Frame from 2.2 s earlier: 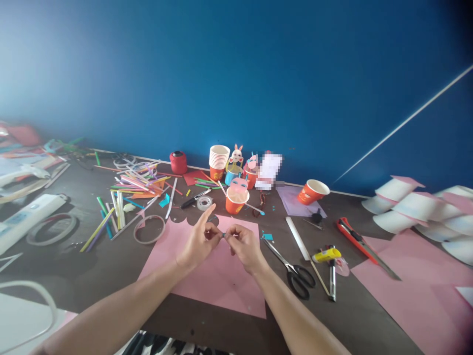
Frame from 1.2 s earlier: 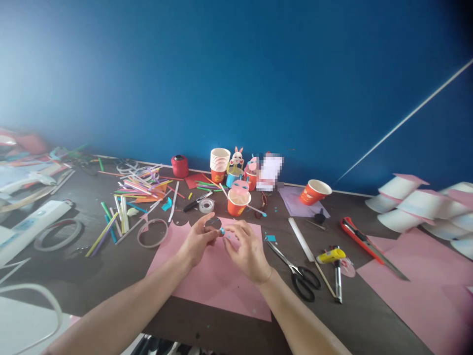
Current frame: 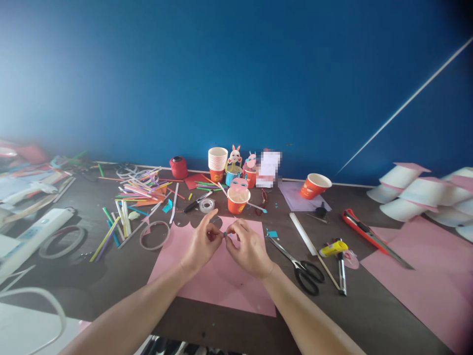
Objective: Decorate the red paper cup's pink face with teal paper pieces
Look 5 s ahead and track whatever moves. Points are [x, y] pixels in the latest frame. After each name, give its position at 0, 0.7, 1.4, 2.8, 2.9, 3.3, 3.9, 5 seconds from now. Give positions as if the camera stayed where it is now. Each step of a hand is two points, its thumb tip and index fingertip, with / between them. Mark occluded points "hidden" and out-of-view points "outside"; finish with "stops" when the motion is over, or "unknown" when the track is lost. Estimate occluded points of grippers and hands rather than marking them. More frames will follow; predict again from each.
small teal paper piece: [224, 235] [223, 234] [223, 233] [224, 234] [224, 234] [220, 228] [224, 236] [233, 224]
left hand: [223, 234]/[217, 210] [223, 232]/[216, 210] [223, 230]/[215, 210] [224, 232]/[217, 213] [224, 233]/[217, 213] [219, 229]/[214, 213] [222, 232]/[216, 213] [217, 214]/[217, 210]
right hand: [232, 237]/[230, 236] [230, 240]/[228, 239] [229, 241]/[226, 238] [230, 239]/[229, 237] [231, 239]/[229, 238] [235, 239]/[231, 236] [229, 235]/[228, 237] [234, 223]/[237, 227]

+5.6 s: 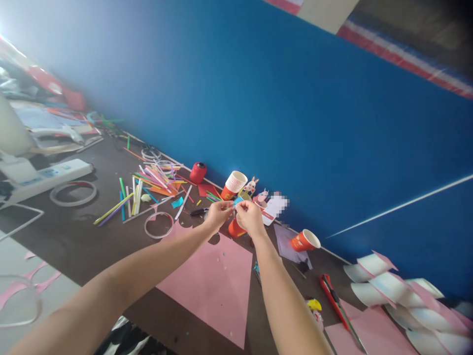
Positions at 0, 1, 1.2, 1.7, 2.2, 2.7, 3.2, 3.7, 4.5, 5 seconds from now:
small clear tape roll: [208, 215] [208, 215] [208, 215] [208, 215] [208, 215] [208, 215] [208, 215] [208, 215] [224, 237] [236, 263]
left hand: [237, 208]/[235, 203] [235, 205]/[237, 206] [235, 205]/[236, 207] [235, 205]/[234, 206] [225, 225]/[221, 209] [172, 302]/[188, 287] [172, 302]/[186, 290] [199, 256]/[211, 247] [233, 242]/[232, 240] [242, 259]/[244, 261]
right hand: [237, 205]/[237, 209] [236, 204]/[236, 208] [238, 205]/[238, 206] [251, 259]/[248, 256] [262, 293]/[258, 288] [257, 305]/[252, 301] [254, 306]/[250, 303] [255, 309]/[249, 305] [256, 312]/[250, 308] [262, 294]/[260, 281]

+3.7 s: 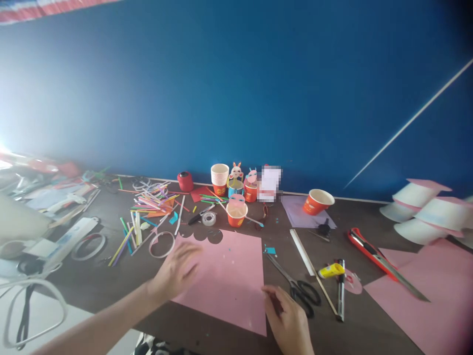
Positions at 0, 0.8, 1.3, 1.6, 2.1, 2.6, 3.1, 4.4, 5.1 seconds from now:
small clear tape roll: [209, 218] [221, 235] [238, 257] [238, 260] [222, 253] stops
left hand: [195, 264]/[204, 252] [220, 241]/[222, 238] [230, 255]/[234, 256] [229, 255]/[235, 257] [211, 245]/[219, 249] [216, 246]/[228, 254] [218, 251]/[227, 264] [216, 251]/[217, 261] [214, 250]/[216, 255]
right hand: [266, 296]/[262, 292] [268, 298]/[264, 296] [262, 282]/[260, 268] [249, 267]/[243, 262] [225, 261]/[229, 256] [226, 264]/[228, 252] [222, 271]/[224, 261] [231, 261]/[233, 252] [225, 263]/[224, 260]

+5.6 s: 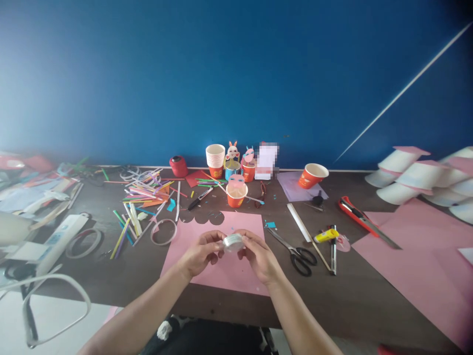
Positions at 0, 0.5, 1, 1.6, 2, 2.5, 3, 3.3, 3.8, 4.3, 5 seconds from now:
small clear tape roll: [233, 242] [231, 245] [231, 245] [232, 245] [230, 246] [232, 245] [228, 250] [230, 243] [225, 248] stops
left hand: [224, 245]/[226, 240] [224, 248]/[229, 244] [225, 247]/[230, 244] [226, 247]/[229, 244] [225, 245]/[228, 242] [224, 246]/[226, 243] [224, 246]/[226, 247] [227, 248]/[231, 245] [228, 245]/[228, 249] [228, 246]/[227, 251] [228, 247]/[223, 253]
right hand: [243, 236]/[236, 238] [235, 245]/[232, 246] [232, 247]/[228, 244] [234, 247]/[230, 244] [233, 248]/[228, 243] [233, 249]/[229, 245] [231, 251]/[230, 249] [238, 245]/[236, 241] [233, 254]/[232, 243] [232, 255]/[233, 243] [231, 256]/[233, 249]

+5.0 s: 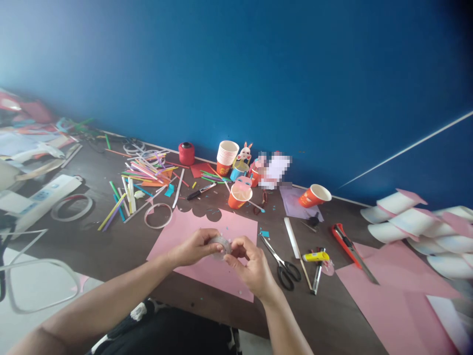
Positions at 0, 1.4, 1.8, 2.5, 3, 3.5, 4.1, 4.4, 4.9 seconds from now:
small clear tape roll: [221, 247] [220, 247] [220, 246] [218, 252] [214, 262] [216, 260] [216, 264] [217, 267] [216, 257]
left hand: [226, 246]/[218, 250] [224, 246]/[219, 250] [224, 246]/[219, 250] [224, 246]/[221, 253] [223, 256]/[219, 263] [223, 252]/[222, 259] [223, 257]/[222, 263] [223, 258]/[221, 264] [222, 249]/[220, 257]
right hand: [227, 256]/[230, 249] [226, 256]/[227, 249] [226, 256]/[227, 249] [233, 250]/[229, 250] [234, 260]/[233, 262] [234, 258]/[232, 258] [238, 264]/[235, 263] [240, 270]/[239, 269] [231, 257]/[227, 253]

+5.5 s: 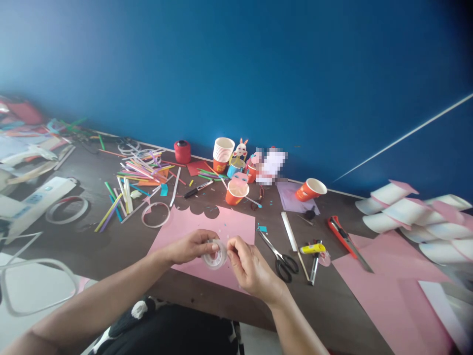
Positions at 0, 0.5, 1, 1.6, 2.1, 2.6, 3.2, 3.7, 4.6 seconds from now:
small clear tape roll: [214, 253] [214, 248] [214, 240] [217, 237] [205, 227] [190, 224] [193, 228] stops
black-handled scissors: [279, 257] [279, 257] [279, 257] [279, 257] [279, 257] [279, 257] [279, 257] [279, 254] [256, 247]
left hand: [221, 246]/[219, 252] [219, 240]/[214, 248] [218, 229]/[213, 237] [205, 218]/[205, 219] [197, 225]/[198, 228] [190, 219]/[192, 215] [193, 218]/[196, 220] [197, 212]/[194, 214] [197, 212]/[194, 212]
right hand: [231, 252]/[229, 255] [233, 255]/[236, 260] [235, 246]/[237, 252] [225, 234]/[225, 241] [213, 221]/[207, 225] [198, 219]/[190, 215] [198, 233]/[191, 216] [277, 258]/[278, 253] [266, 259]/[267, 254]

